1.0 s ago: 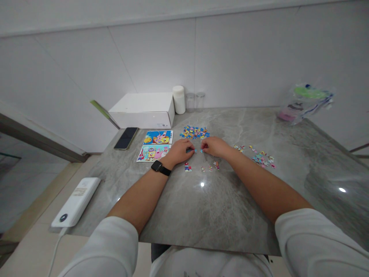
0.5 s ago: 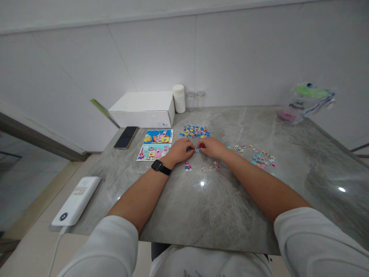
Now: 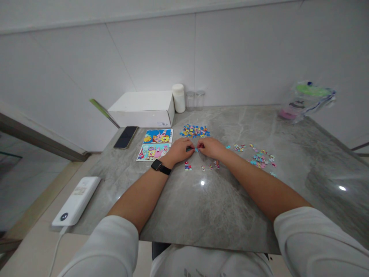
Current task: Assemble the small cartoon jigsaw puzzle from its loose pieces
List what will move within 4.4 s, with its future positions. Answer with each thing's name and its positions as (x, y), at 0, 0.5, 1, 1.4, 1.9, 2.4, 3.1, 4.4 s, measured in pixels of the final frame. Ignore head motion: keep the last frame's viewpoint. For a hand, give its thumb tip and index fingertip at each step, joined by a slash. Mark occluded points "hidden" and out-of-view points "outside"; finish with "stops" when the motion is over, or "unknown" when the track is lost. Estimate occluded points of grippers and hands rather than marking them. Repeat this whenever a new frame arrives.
left hand: (194, 151)/(194, 150) (194, 150)/(194, 150) (194, 150)/(194, 150) (193, 150)/(194, 151) (194, 148)/(194, 149) (199, 156)/(205, 157) (196, 153)/(204, 151) (180, 145)/(186, 144)
right hand: (200, 149)/(198, 149) (200, 150)/(199, 149) (204, 150)/(202, 149) (203, 148)/(202, 147) (216, 133)/(215, 133) (228, 128)/(228, 129) (233, 138)/(231, 137) (232, 152)/(229, 150)

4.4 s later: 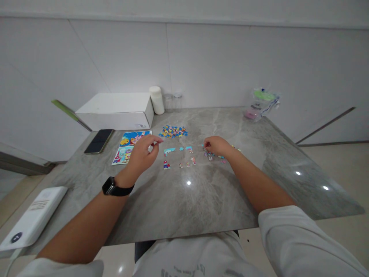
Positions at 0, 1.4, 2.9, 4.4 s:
pale pastel puzzle piece: (206, 146) (171, 160) (170, 167) (171, 167)
left hand: (156, 145)/(162, 143) (171, 158)/(167, 164) (166, 167)/(170, 166) (166, 164)/(170, 165)
right hand: (207, 148)/(204, 148) (175, 163)/(171, 157) (173, 168)/(172, 168) (187, 149)/(183, 146)

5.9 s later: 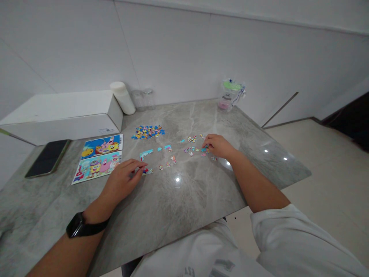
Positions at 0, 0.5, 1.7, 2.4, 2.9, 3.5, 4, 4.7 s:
cream patterned puzzle piece: hidden (203, 149) (187, 144) (160, 157) (158, 163) (159, 164) (162, 167) (164, 167)
left hand: (143, 169)/(147, 166) (144, 169)/(147, 167) (144, 163)/(149, 161) (155, 162)/(154, 166) (157, 161)/(155, 166) (156, 165)/(158, 166) (159, 171)/(162, 170) (160, 173)/(162, 171)
right hand: (209, 147)/(201, 149) (209, 148)/(202, 151) (185, 145)/(186, 145) (163, 159)/(159, 156) (161, 166)/(157, 162) (165, 163)/(161, 160) (166, 167)/(165, 167) (169, 165)/(165, 165)

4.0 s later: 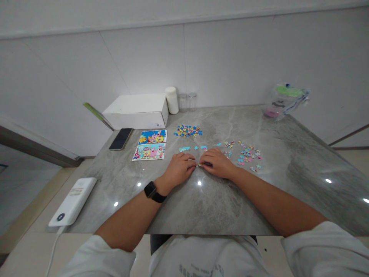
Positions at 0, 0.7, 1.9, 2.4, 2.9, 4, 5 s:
left hand: (195, 167)/(197, 167) (196, 169)/(197, 168) (196, 170)/(200, 168) (197, 171)/(199, 169) (197, 170)/(200, 168) (200, 168)/(204, 163) (199, 166)/(203, 163)
right hand: (201, 166)/(200, 165) (204, 164)/(200, 163) (203, 165)/(202, 165) (204, 165)/(200, 163) (210, 154)/(204, 151) (261, 130)/(258, 124) (256, 159)/(248, 162)

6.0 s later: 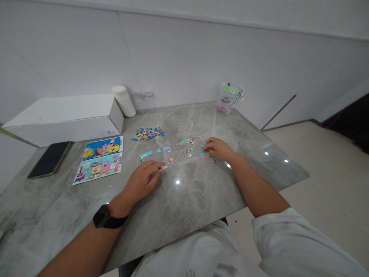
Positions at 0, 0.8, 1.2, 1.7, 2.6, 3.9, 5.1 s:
right hand: (209, 150)/(202, 151) (208, 152)/(200, 155) (208, 153)/(200, 158) (214, 144)/(207, 145) (217, 145)/(210, 147) (218, 147)/(212, 147) (215, 151)/(213, 149)

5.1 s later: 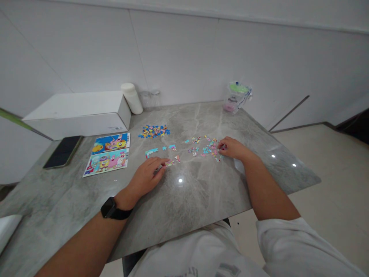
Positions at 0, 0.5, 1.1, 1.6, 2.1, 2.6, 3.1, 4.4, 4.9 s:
white and pink puzzle piece: (220, 148) (217, 144) (172, 146) (168, 150) (162, 158) (158, 157) (160, 162) (166, 165) (170, 164)
left hand: (165, 167)/(169, 162) (164, 167)/(170, 162) (164, 168)/(169, 163) (161, 164)/(164, 161) (160, 161)/(161, 162) (157, 157)/(155, 162) (159, 161)/(157, 166) (162, 170)/(167, 164) (168, 177)/(171, 168)
right hand: (220, 151)/(218, 149) (218, 148)/(217, 147) (175, 147)/(173, 148) (166, 153)/(170, 150) (161, 159)/(165, 158) (167, 155)/(166, 152) (164, 164)/(160, 164) (176, 156)/(173, 155) (178, 161)/(177, 163)

